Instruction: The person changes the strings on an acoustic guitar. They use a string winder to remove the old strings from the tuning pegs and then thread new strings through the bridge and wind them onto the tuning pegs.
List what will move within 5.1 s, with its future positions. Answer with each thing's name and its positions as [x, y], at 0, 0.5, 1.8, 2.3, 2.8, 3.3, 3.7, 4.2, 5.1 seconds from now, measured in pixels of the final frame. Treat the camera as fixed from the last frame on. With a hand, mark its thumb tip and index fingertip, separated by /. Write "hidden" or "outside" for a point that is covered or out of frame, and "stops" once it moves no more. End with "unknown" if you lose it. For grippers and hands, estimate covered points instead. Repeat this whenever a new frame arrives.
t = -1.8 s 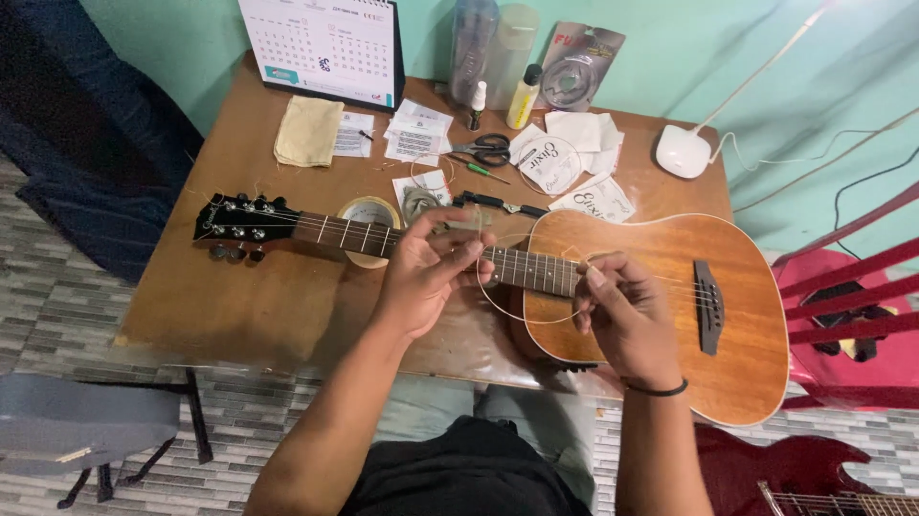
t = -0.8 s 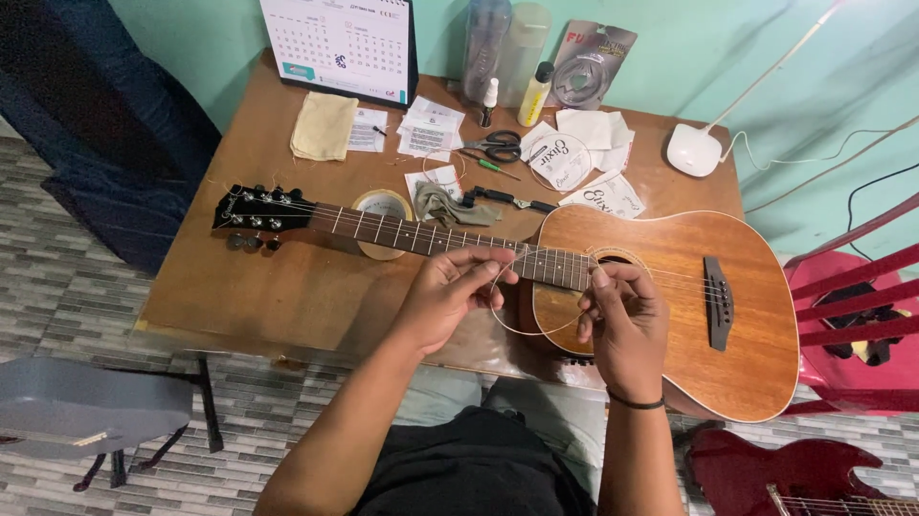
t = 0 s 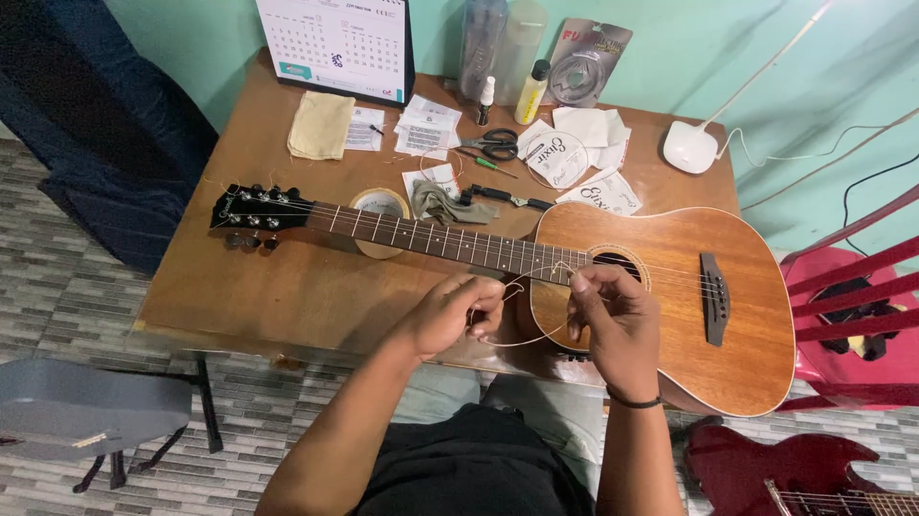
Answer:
new bronze guitar string: [526, 341] [526, 307] [520, 332] [535, 317] [545, 317] [535, 317] [526, 302] [521, 302] [521, 318]
left hand: [500, 282]/[472, 310] [505, 302]/[468, 328] [514, 271]/[538, 321] [479, 272]/[527, 326] [519, 309]/[524, 281] [526, 330]/[514, 332] [499, 295]/[479, 296] [490, 286]/[441, 299] [511, 309]/[455, 328]
right hand: [578, 280]/[574, 277] [553, 287]/[548, 284] [563, 290]/[558, 281] [568, 292]/[565, 283] [587, 284]/[586, 280] [544, 322]/[549, 309] [548, 319]/[552, 305] [552, 309]/[559, 301] [539, 317]/[532, 334]

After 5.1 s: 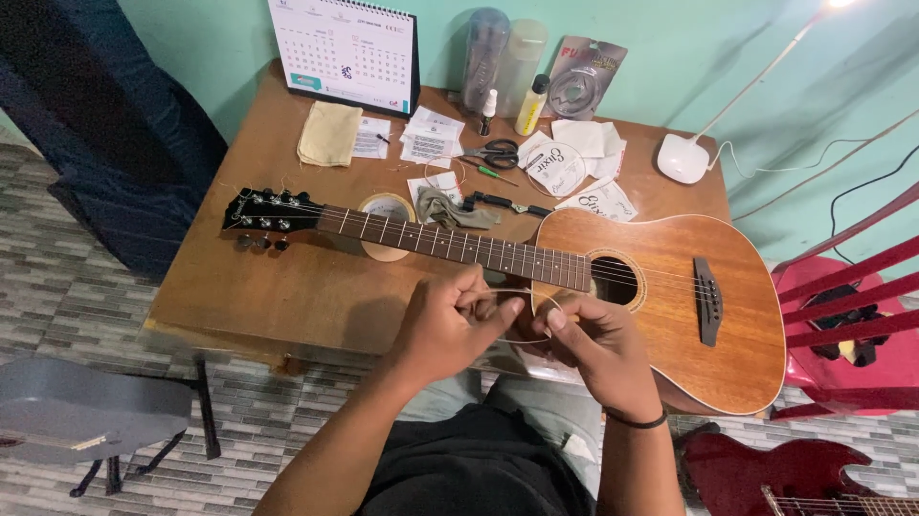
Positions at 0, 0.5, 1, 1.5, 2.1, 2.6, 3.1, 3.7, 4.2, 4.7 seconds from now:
new bronze guitar string: [526, 312] [526, 318] [529, 327] [525, 322] [533, 303] [514, 293] [537, 296] [559, 288] [556, 299] [545, 267]
left hand: [516, 303]/[463, 321] [514, 304]/[531, 304] [521, 326]/[524, 327] [508, 317]/[515, 310] [526, 295]/[514, 293] [382, 213]/[386, 248] [272, 192]/[302, 217] [317, 199]/[335, 217] [343, 197]/[355, 193] [356, 182]/[373, 166]
right hand: [543, 313]/[536, 329] [535, 329]/[523, 314] [546, 331]/[539, 332] [544, 328]/[540, 330] [555, 300]/[553, 291] [684, 283]/[683, 291] [776, 302]/[769, 310] [812, 329]/[815, 320] [762, 311]/[767, 309] [732, 311]/[732, 304]

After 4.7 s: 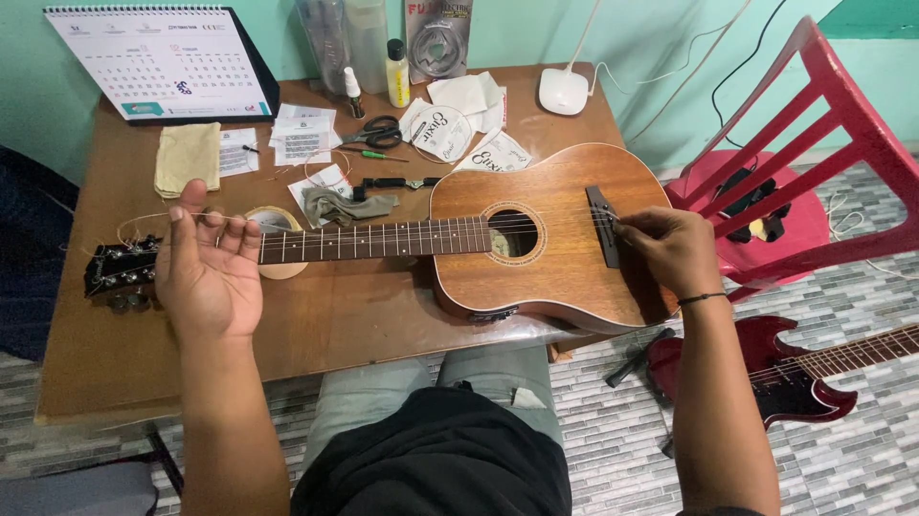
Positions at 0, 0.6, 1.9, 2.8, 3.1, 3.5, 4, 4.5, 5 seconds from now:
new bronze guitar string: [424, 241] [414, 238] [330, 256] [319, 256] [312, 261] [339, 255] [312, 255] [396, 245] [418, 265]
left hand: [176, 211]/[200, 188] [157, 213]/[182, 191] [131, 284]/[149, 274] [127, 282]/[121, 268] [100, 290]/[74, 277] [103, 271]/[84, 268] [80, 271]/[79, 249] [180, 260]/[195, 250] [338, 218]/[321, 190]
right hand: [620, 230]/[619, 223] [626, 230]/[618, 217] [175, 262]/[173, 262] [139, 273]/[137, 272] [137, 273]/[134, 274] [191, 264]/[188, 259] [475, 244]/[474, 239] [605, 229]/[603, 222] [596, 233]/[587, 226]

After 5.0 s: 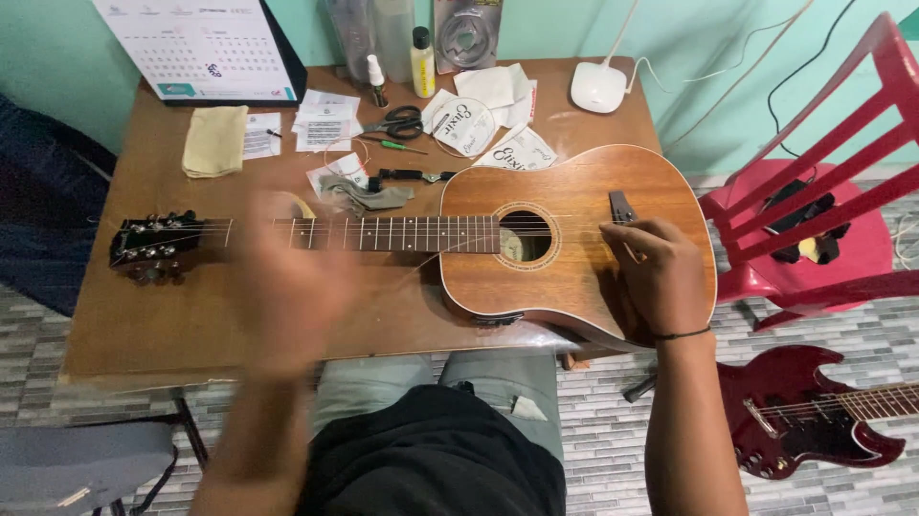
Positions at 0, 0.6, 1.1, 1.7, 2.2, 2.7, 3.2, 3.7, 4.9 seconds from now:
new bronze guitar string: [424, 261] [390, 256] [364, 253] [320, 215] [291, 208] [347, 232] [409, 239] [441, 238] [455, 245]
small black bridge pin: [273, 133] [273, 133] [273, 133] [258, 116] [243, 99] [549, 175] [626, 239] [623, 238] [674, 240]
left hand: [331, 209]/[313, 180] [522, 242]/[523, 240] [508, 236]/[507, 234] [306, 226]/[315, 223] [275, 210]/[281, 207] [271, 207]/[276, 211] [280, 220]/[277, 227] [348, 228]/[344, 184] [616, 234]/[607, 236]
right hand: [614, 241]/[605, 233] [590, 242]/[585, 233] [337, 133]/[339, 125] [280, 134]/[276, 129] [254, 110]/[235, 87] [547, 180]/[545, 157] [631, 252]/[628, 234] [631, 254]/[626, 238] [679, 236]/[697, 223]

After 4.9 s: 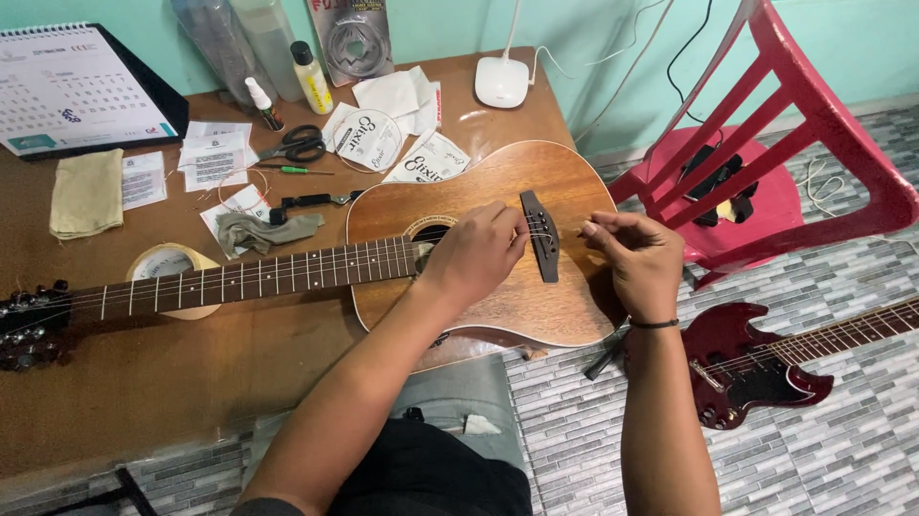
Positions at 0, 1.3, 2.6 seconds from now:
small black bridge pin: [580, 232] [557, 237] [550, 235]
right hand: [583, 228]/[599, 212] [564, 234]/[576, 206] [560, 230]/[561, 230]

